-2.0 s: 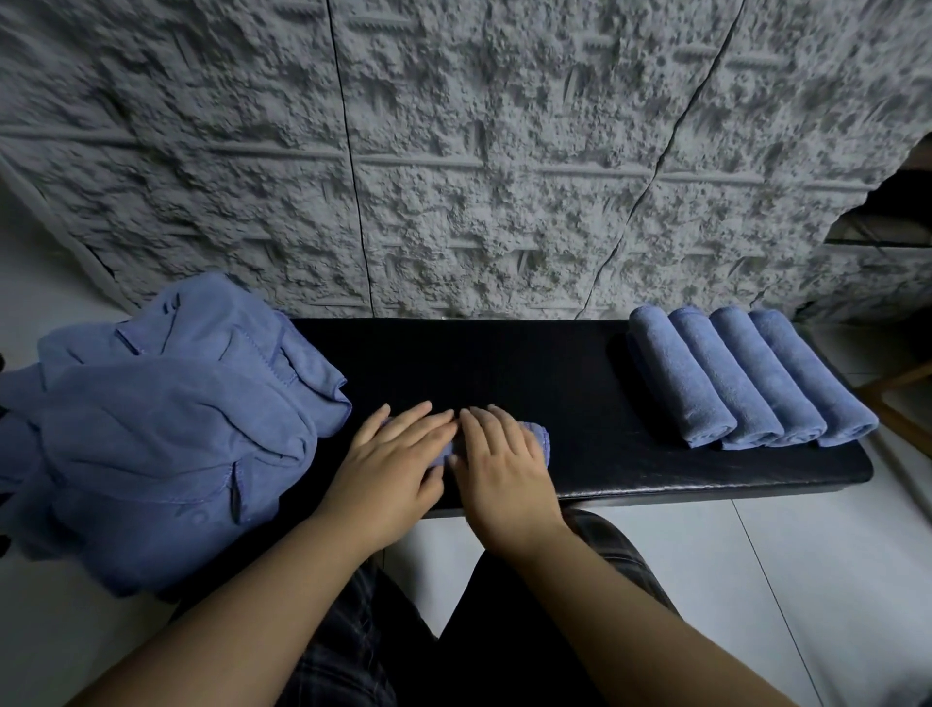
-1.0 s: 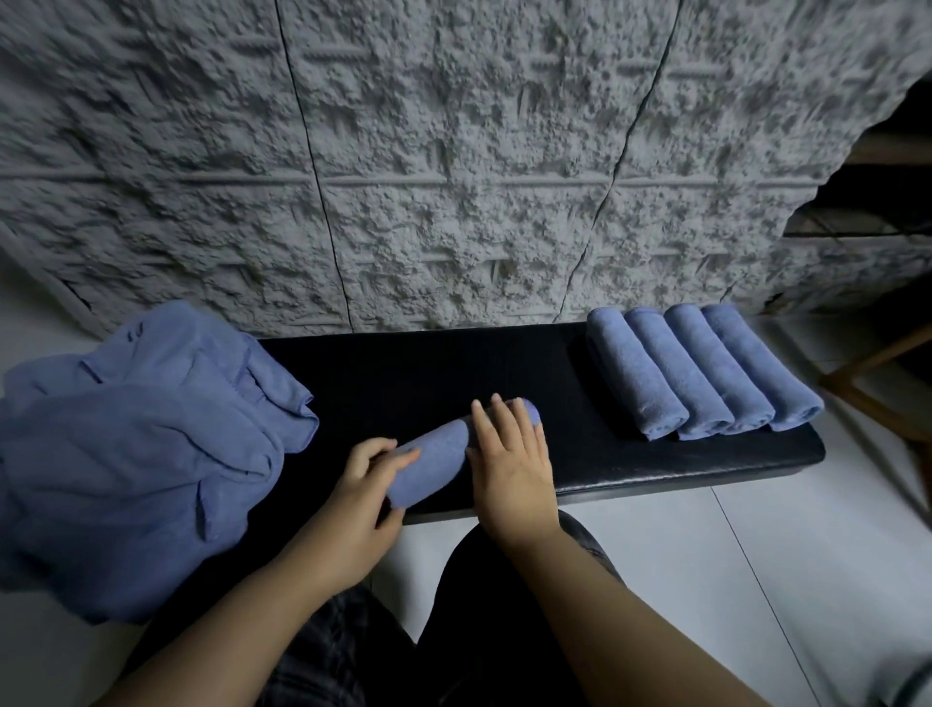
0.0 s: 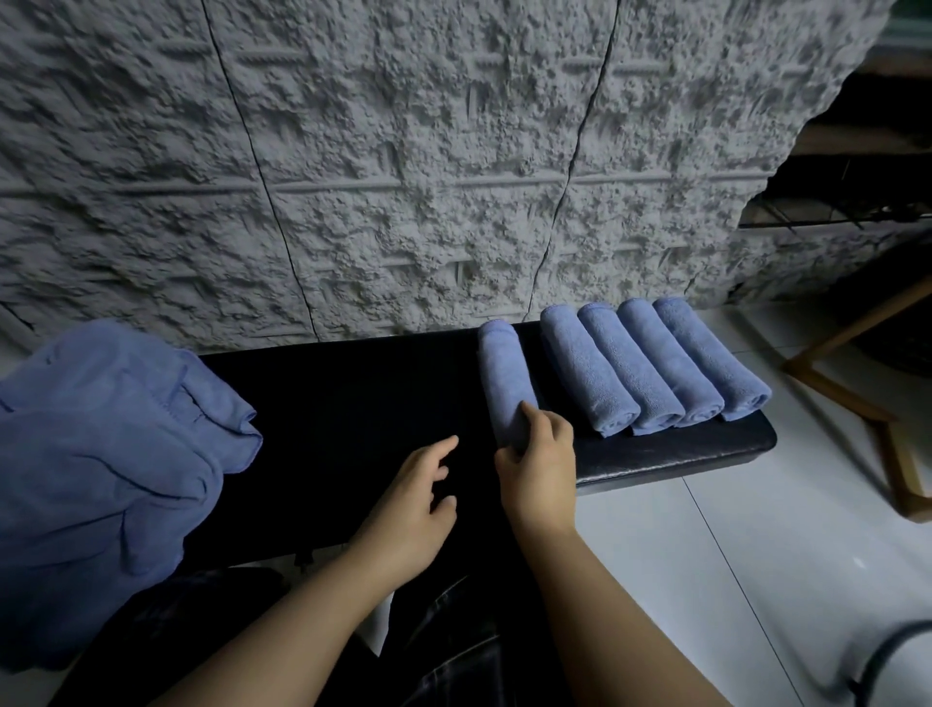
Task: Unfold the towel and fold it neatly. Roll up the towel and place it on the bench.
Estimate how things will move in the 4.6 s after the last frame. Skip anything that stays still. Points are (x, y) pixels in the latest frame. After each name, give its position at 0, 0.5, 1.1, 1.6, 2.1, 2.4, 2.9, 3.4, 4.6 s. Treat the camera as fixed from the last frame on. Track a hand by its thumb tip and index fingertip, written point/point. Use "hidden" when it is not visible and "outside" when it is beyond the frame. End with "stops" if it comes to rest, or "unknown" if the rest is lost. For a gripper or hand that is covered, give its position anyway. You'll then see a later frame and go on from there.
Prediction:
blue towel: (508, 383) (538, 369) (545, 381) stops
blue towel: (90, 459) (90, 459) (90, 459) (90, 459) (74, 457) (68, 468) (192, 529) (210, 502) (190, 519)
left hand: (451, 493)/(460, 433) (429, 492)/(434, 440) (349, 502)/(359, 451) (203, 579)/(208, 528) (157, 565)/(153, 556) (239, 553)/(240, 548) (317, 638)/(346, 593) (317, 553)/(321, 552) (367, 630)/(371, 545)
right hand: (515, 450)/(529, 402) (555, 447)/(558, 408) (494, 452)/(509, 393) (395, 546)/(393, 477) (407, 546)/(397, 488) (394, 555)/(378, 492) (351, 578)/(349, 565) (407, 544)/(393, 546) (361, 582)/(366, 549)

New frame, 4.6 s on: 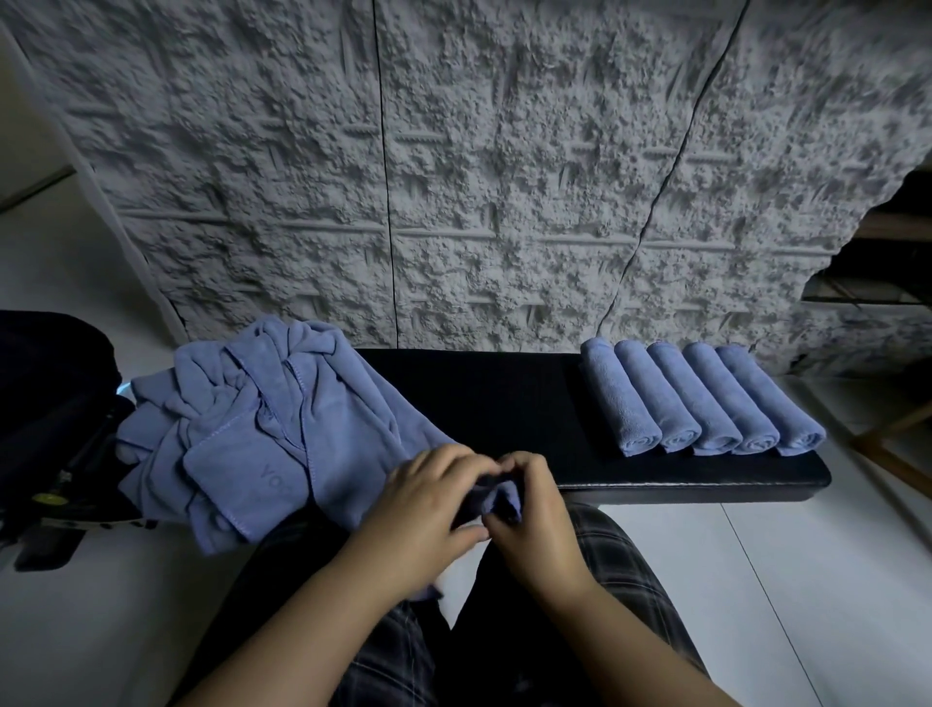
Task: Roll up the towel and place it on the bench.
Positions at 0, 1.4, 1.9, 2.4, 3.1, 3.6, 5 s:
blue towel: (364, 445) (391, 541) (400, 513) (423, 522) (453, 540) (397, 479) (397, 532)
left hand: (492, 530)/(498, 472) (436, 456)/(432, 399) (366, 415)/(385, 410) (375, 411)/(367, 386) (401, 417)/(418, 407) (278, 342)/(289, 348) (379, 389)/(369, 369)
right hand: (483, 504)/(495, 475) (445, 411)/(459, 420) (478, 439)/(461, 421) (502, 424)/(506, 434) (473, 423)/(476, 406) (522, 416)/(553, 431) (426, 415)/(459, 443)

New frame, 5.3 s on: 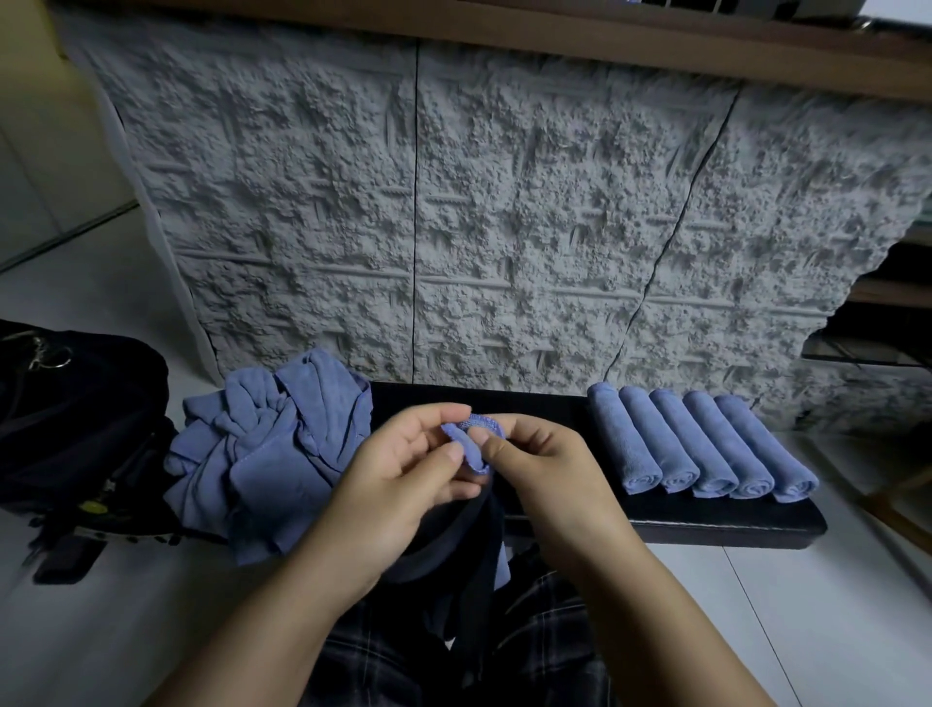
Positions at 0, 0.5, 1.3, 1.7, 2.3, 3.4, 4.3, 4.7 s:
blue towel: (451, 539) (451, 528) (443, 538) (458, 520) (538, 478) (521, 465) (497, 451) (495, 511)
left hand: (456, 445)/(474, 418) (452, 430)/(459, 427) (463, 437)/(461, 424) (465, 422)/(470, 420) (441, 419)/(424, 420) (353, 363)/(335, 355) (331, 358)/(344, 341) (438, 383)/(456, 367)
right hand: (470, 432)/(452, 439) (483, 426)/(463, 450) (462, 437)/(431, 446) (493, 425)/(471, 426) (696, 307)/(696, 320) (738, 318)/(718, 322) (701, 355)/(682, 367) (587, 356)/(585, 384)

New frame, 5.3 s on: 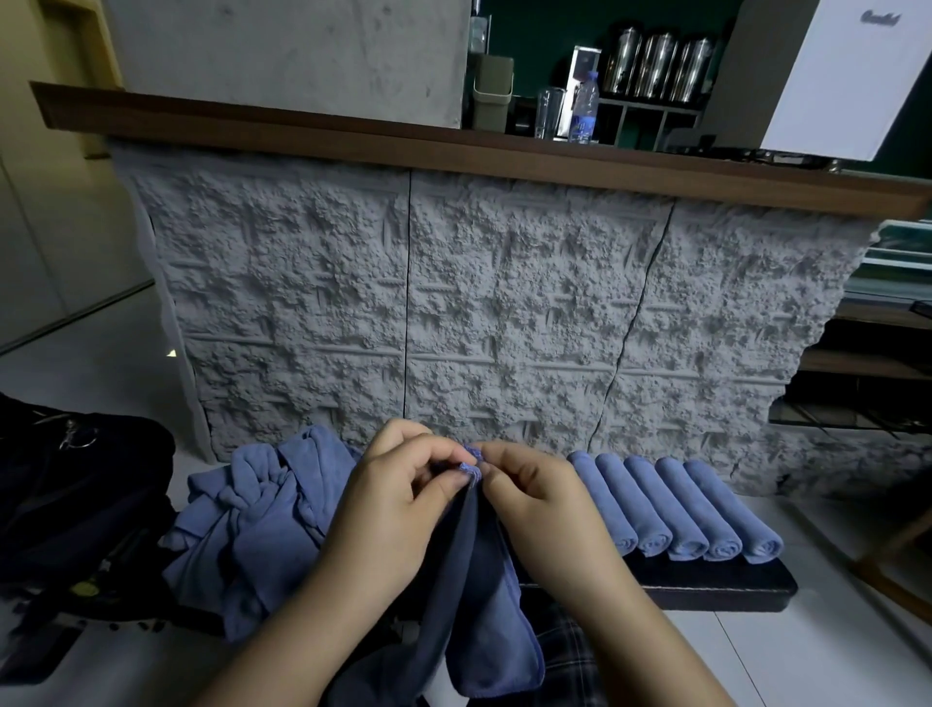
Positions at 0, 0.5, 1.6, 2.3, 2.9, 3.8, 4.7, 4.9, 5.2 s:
blue towel: (469, 590) (464, 593) (473, 530) (472, 525) (466, 505) (464, 511) stops
left hand: (464, 471)/(479, 471) (464, 473)/(456, 473) (429, 441)/(423, 424) (426, 455)/(413, 453) (425, 417)/(426, 417) (440, 597)/(450, 538) (405, 630)/(414, 598) (383, 621)/(413, 591) (411, 609)/(414, 590)
right hand: (471, 467)/(440, 467) (474, 473)/(441, 461) (564, 423)/(559, 424) (544, 437)/(546, 447) (528, 420)/(524, 420) (472, 564)/(489, 558) (500, 571)/(512, 573) (503, 561)/(504, 551) (496, 574)/(505, 568)

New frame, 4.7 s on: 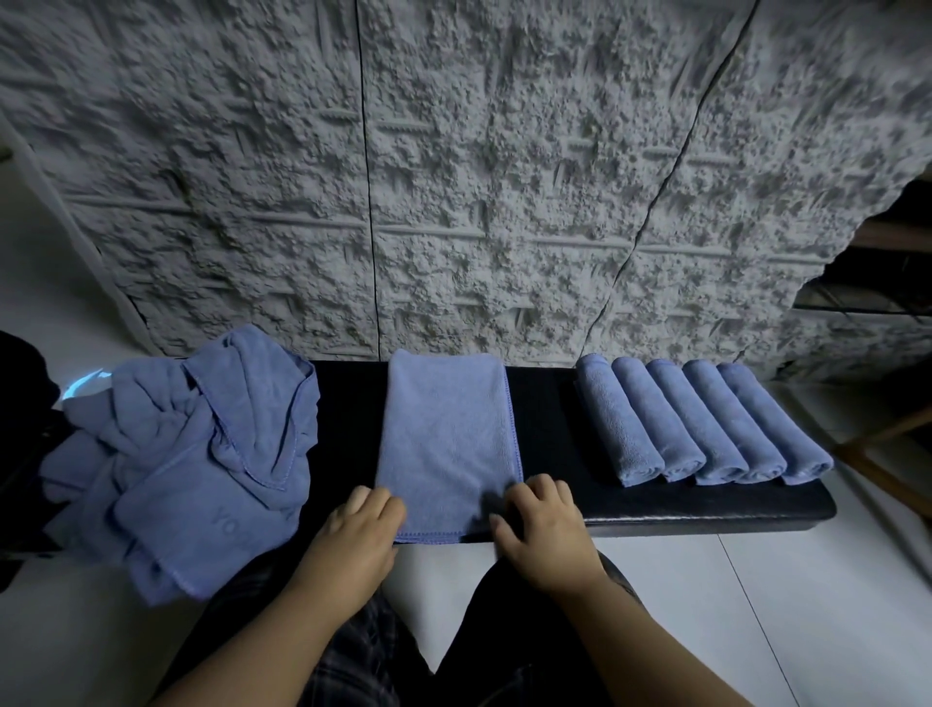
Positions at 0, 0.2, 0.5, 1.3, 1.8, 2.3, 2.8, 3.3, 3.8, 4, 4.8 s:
left hand: (376, 577)/(385, 548) (349, 569)/(384, 538) (383, 552)/(385, 536) (380, 501)/(387, 494) (371, 530)/(395, 518) (392, 528)/(400, 502) (380, 501)/(391, 490) (369, 494)/(381, 494) (361, 522)/(392, 501) (396, 511)/(397, 496) (385, 490)/(389, 484)
right hand: (495, 518)/(509, 509) (499, 507)/(498, 482) (489, 518)/(499, 504) (503, 502)/(508, 510) (511, 518)/(497, 511) (498, 515)/(493, 499) (507, 501)/(500, 499) (515, 495)/(502, 490) (519, 505)/(502, 497) (511, 508)/(496, 494) (505, 500)/(500, 482)

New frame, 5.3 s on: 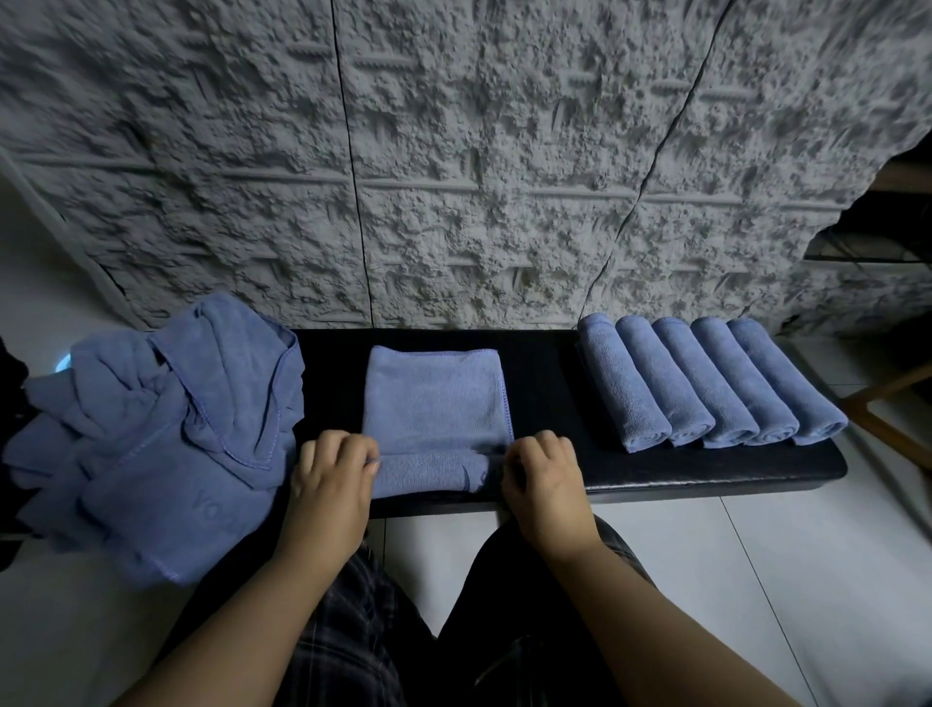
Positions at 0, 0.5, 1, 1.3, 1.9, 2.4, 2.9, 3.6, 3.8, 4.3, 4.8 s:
blue towel: (437, 426) (436, 421) (436, 426) (437, 436) (438, 434) (437, 431) (437, 437) (440, 457) (443, 456) (440, 448) (439, 448)
left hand: (367, 473)/(369, 465) (387, 494)/(386, 456) (383, 478)/(384, 452) (377, 471)/(378, 457) (369, 459)/(379, 463) (384, 489)/(384, 444) (386, 475)/(390, 444) (374, 453)/(369, 455) (370, 455)/(388, 460) (392, 463)/(401, 442) (387, 450)/(406, 434)
right hand: (515, 472)/(513, 466) (498, 483)/(491, 454) (495, 463)/(488, 445) (501, 459)/(497, 450) (510, 451)/(509, 443) (492, 477)/(487, 434) (490, 463)/(488, 438) (505, 446)/(508, 450) (512, 456)/(506, 450) (484, 464)/(492, 439) (485, 457)/(488, 427)

